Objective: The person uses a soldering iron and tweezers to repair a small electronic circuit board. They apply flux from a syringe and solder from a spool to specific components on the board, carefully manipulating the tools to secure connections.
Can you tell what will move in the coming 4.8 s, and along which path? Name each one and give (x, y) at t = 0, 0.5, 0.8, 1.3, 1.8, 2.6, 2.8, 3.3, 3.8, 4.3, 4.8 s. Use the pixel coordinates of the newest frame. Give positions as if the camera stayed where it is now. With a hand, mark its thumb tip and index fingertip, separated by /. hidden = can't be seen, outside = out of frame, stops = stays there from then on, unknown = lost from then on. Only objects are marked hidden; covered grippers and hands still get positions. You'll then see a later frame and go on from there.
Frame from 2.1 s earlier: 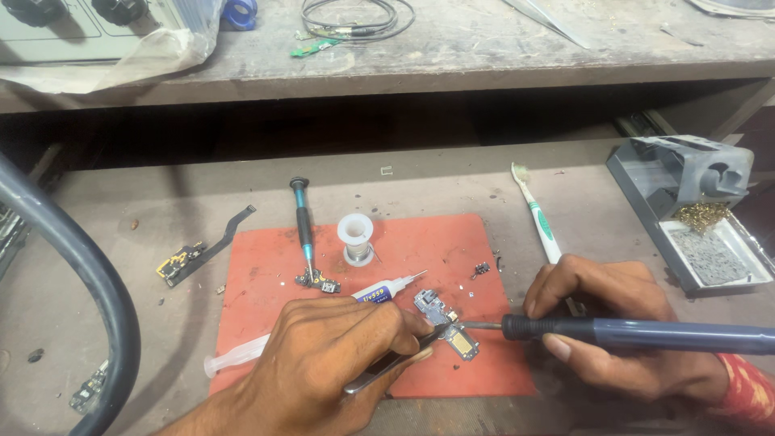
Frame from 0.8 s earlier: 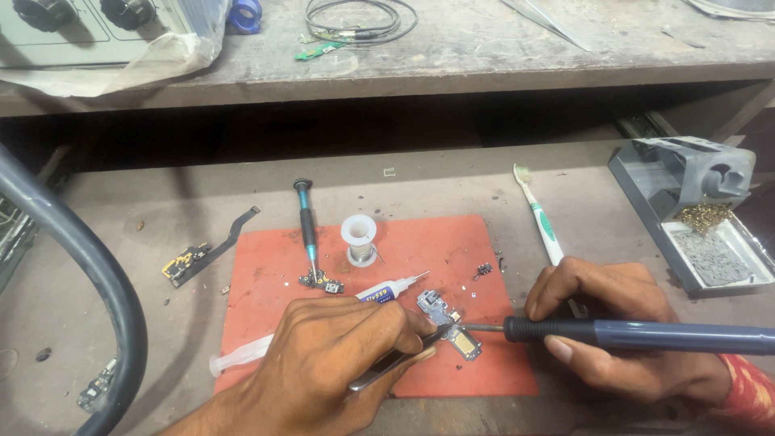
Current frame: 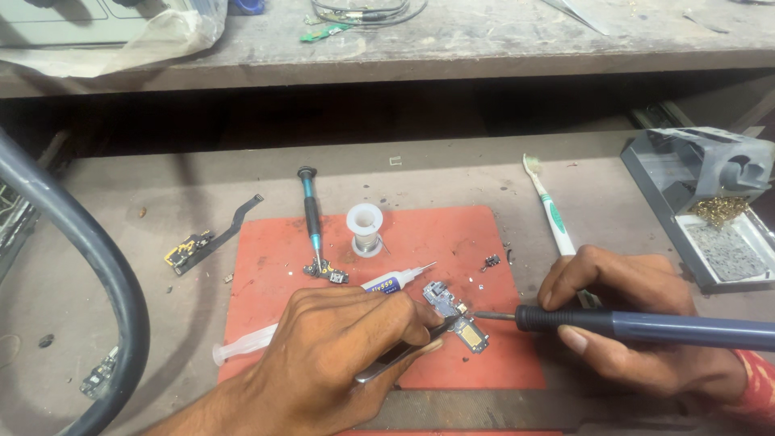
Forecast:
metal tweezers: (408, 348) (407, 348) (407, 348) (405, 348) (405, 349) (406, 348) (407, 347) (405, 345) (403, 340) (402, 335) (398, 331)
left hand: (432, 343)/(406, 337) (431, 342)/(408, 336) (429, 343)/(407, 336) (429, 344)/(407, 334) (427, 342)/(409, 334) (426, 343)/(410, 334) (426, 343)/(410, 334) (429, 345)/(405, 332) (420, 344)/(403, 331) (421, 339)/(403, 330) (417, 334)/(402, 324)

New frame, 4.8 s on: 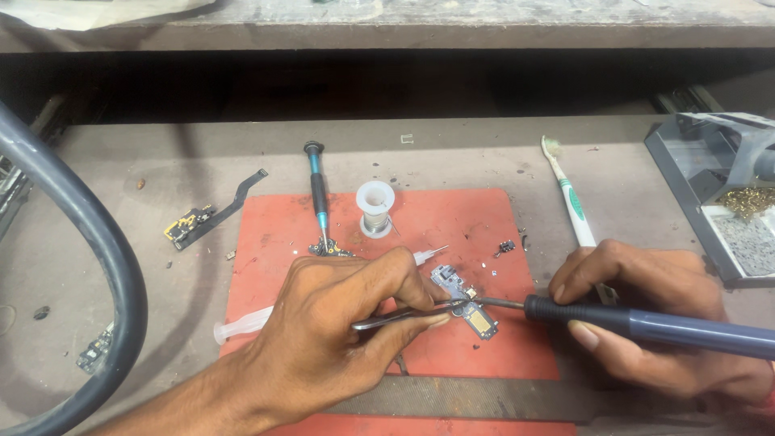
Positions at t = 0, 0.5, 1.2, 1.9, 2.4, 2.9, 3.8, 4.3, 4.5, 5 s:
blue soldering iron with black grip: (637, 325) (638, 326) (638, 324) (634, 326) (634, 326) (633, 325) (635, 325) (636, 320) (651, 295) (670, 255)
metal tweezers: (409, 315) (402, 313) (407, 312) (410, 320) (412, 327) stops
right hand: (580, 325)/(577, 298) (582, 326)/(577, 298) (583, 326)/(578, 294) (583, 329)/(575, 301) (583, 329)/(575, 300) (583, 328)/(576, 300) (582, 326)/(578, 297) (584, 322)/(580, 293) (597, 295)/(595, 277) (629, 238)/(609, 248)

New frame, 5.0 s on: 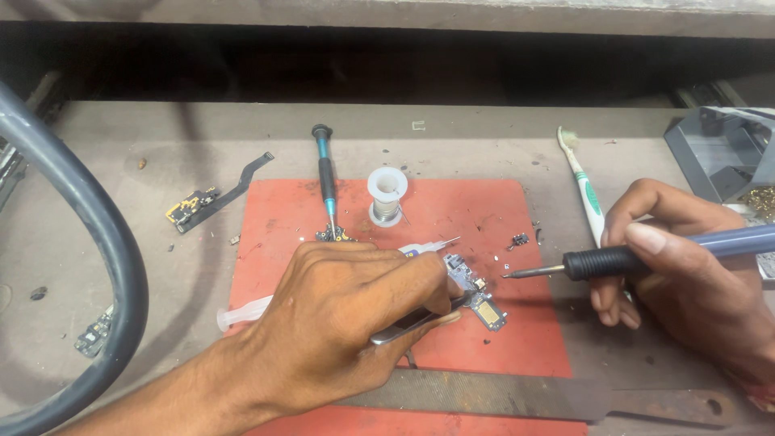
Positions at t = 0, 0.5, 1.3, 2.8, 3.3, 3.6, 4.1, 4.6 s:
blue soldering iron with black grip: (682, 249) (681, 267) (651, 315) (641, 281) (647, 280) (643, 281) (640, 283) (647, 280)
left hand: (451, 312)/(430, 301) (449, 316)/(434, 299) (447, 312)/(426, 301) (443, 315)/(416, 307) stops
right hand: (639, 232)/(618, 242) (636, 261)/(624, 252) (599, 321)/(599, 299) (605, 307)/(586, 277) (611, 307)/(598, 280) (606, 313)/(591, 282) (604, 312)/(589, 282) (607, 308)/(596, 276)

